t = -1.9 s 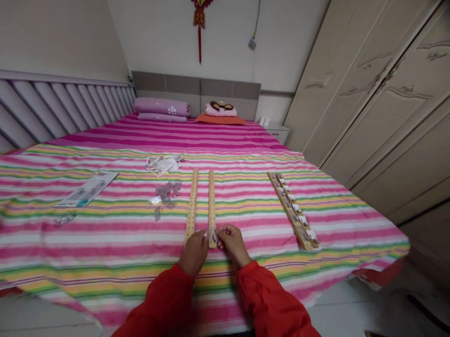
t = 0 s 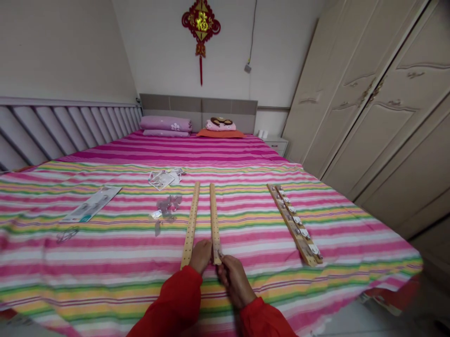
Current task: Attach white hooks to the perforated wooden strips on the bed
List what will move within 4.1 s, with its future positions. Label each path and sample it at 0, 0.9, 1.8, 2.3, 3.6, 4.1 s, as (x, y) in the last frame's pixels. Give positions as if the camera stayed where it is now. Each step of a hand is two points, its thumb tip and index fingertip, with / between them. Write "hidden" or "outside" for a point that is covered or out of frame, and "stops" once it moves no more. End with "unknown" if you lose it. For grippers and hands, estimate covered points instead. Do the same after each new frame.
clear adhesive hook: hidden hidden (220, 227) (216, 230) (216, 236) (216, 236)
right hand: (222, 251)/(220, 267) (233, 252)/(230, 264) (221, 229)/(223, 233) (220, 232)/(221, 235) (220, 234)/(221, 236) (218, 235)/(220, 231)

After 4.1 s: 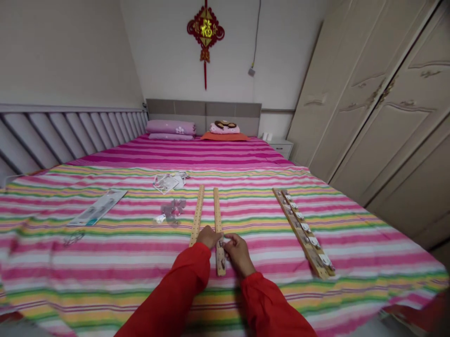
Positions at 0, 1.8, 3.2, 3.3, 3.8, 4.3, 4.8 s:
clear adhesive hook: hidden hidden (186, 237) (190, 240) (197, 253) (199, 256) (204, 262)
left hand: (222, 233)/(215, 235) (221, 228)/(217, 234) (185, 233)/(183, 230) (191, 239)/(189, 234) (196, 250)/(196, 247) (200, 254)/(199, 252) (205, 253)/(202, 253)
right hand: (223, 241)/(225, 238) (222, 242)/(220, 230) (231, 239)/(229, 237) (233, 242)/(231, 242) (229, 262)/(225, 272) (223, 273)/(220, 274) (224, 278)/(221, 283)

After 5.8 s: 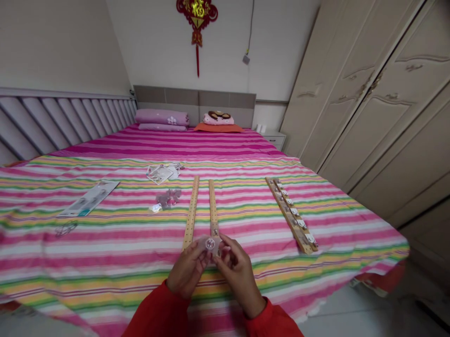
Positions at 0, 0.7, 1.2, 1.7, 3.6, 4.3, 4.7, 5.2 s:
clear adhesive hook: (210, 244) (217, 232) (217, 230) (215, 225) (214, 216) stops
left hand: (213, 240)/(210, 240) (210, 233)/(208, 230) (214, 237)/(213, 232) (212, 222)/(211, 221) (214, 213)/(211, 211) (212, 216)/(215, 212) (213, 218)/(216, 215) (175, 202)/(180, 198)
right hand: (215, 256)/(219, 234) (226, 229)/(226, 234) (223, 233)/(222, 235) (222, 224)/(220, 225) (217, 214)/(215, 210) (216, 216)/(209, 209) (215, 217)/(209, 212) (218, 213)/(217, 207)

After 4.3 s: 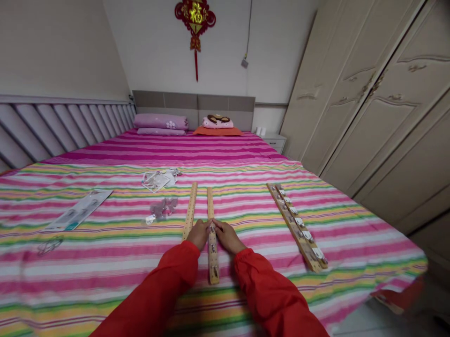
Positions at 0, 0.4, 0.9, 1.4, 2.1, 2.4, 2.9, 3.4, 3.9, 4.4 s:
clear adhesive hook: hidden hidden hidden (171, 206) (191, 210) (204, 212) (213, 216) (212, 210) (211, 213) (211, 215)
left hand: (210, 227)/(214, 223) (211, 230)/(214, 225) (170, 212)/(176, 208) (171, 207)/(172, 205) (190, 216)/(189, 212) (205, 218)/(205, 214) (210, 219)/(208, 216) (212, 211)/(209, 210) (209, 215)/(208, 213) (209, 215)/(208, 214)
right hand: (215, 227)/(207, 220) (214, 228)/(208, 222) (217, 224)/(215, 217) (217, 224)/(217, 218) (219, 219)/(218, 221) (209, 221)/(210, 216) (217, 212)/(219, 216) (214, 210)/(218, 210) (215, 212)/(214, 213) (214, 213)/(214, 213)

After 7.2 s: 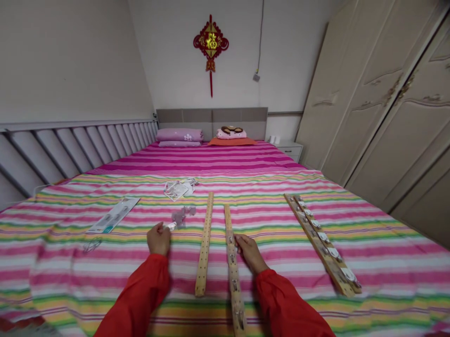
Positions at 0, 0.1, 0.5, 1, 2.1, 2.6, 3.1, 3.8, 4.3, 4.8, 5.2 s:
clear adhesive hook: (170, 226) (170, 226) (166, 230) (210, 230) (233, 228) (230, 221) (229, 221) stops
left hand: (169, 227)/(168, 224) (168, 228)/(166, 228) (166, 230)/(166, 235) (202, 241)/(208, 238) (230, 226)/(227, 227) (229, 220)/(226, 221) (225, 223)/(224, 223) (225, 225)/(226, 222) (228, 225)/(231, 221) (230, 223)/(231, 219) (204, 213)/(206, 211)
right hand: (235, 234)/(232, 238) (236, 234)/(232, 238) (236, 235)/(233, 237) (240, 234)/(237, 235) (236, 225)/(239, 227) (234, 223)/(236, 226) (232, 223)/(236, 227) (232, 224)/(233, 224) (230, 225)/(225, 219) (229, 223)/(227, 214) (233, 220)/(234, 214)

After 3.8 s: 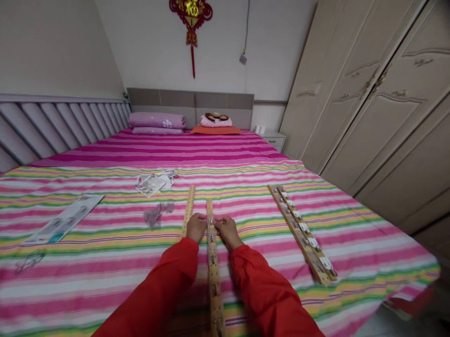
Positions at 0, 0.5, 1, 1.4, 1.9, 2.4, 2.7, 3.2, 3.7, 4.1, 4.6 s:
clear adhesive hook: hidden hidden hidden hidden hidden (169, 209) (187, 220) (208, 219) (211, 207) stops
left hand: (207, 222)/(207, 219) (209, 221)/(213, 217) (212, 220)/(213, 215) (183, 210)/(185, 208) (170, 208)/(171, 210) (169, 208)/(167, 210) (185, 217)/(185, 216) (209, 213)/(210, 212) (210, 205)/(207, 204) (209, 205)/(206, 204) (206, 207)/(207, 205)
right hand: (214, 221)/(216, 220) (212, 222)/(206, 216) (211, 219)/(209, 210) (216, 216)/(217, 209) (217, 216)/(216, 209) (216, 216)/(217, 209) (217, 217)/(215, 220) (213, 217)/(212, 217) (216, 208)/(217, 206) (213, 208)/(213, 206) (212, 208)/(211, 207)

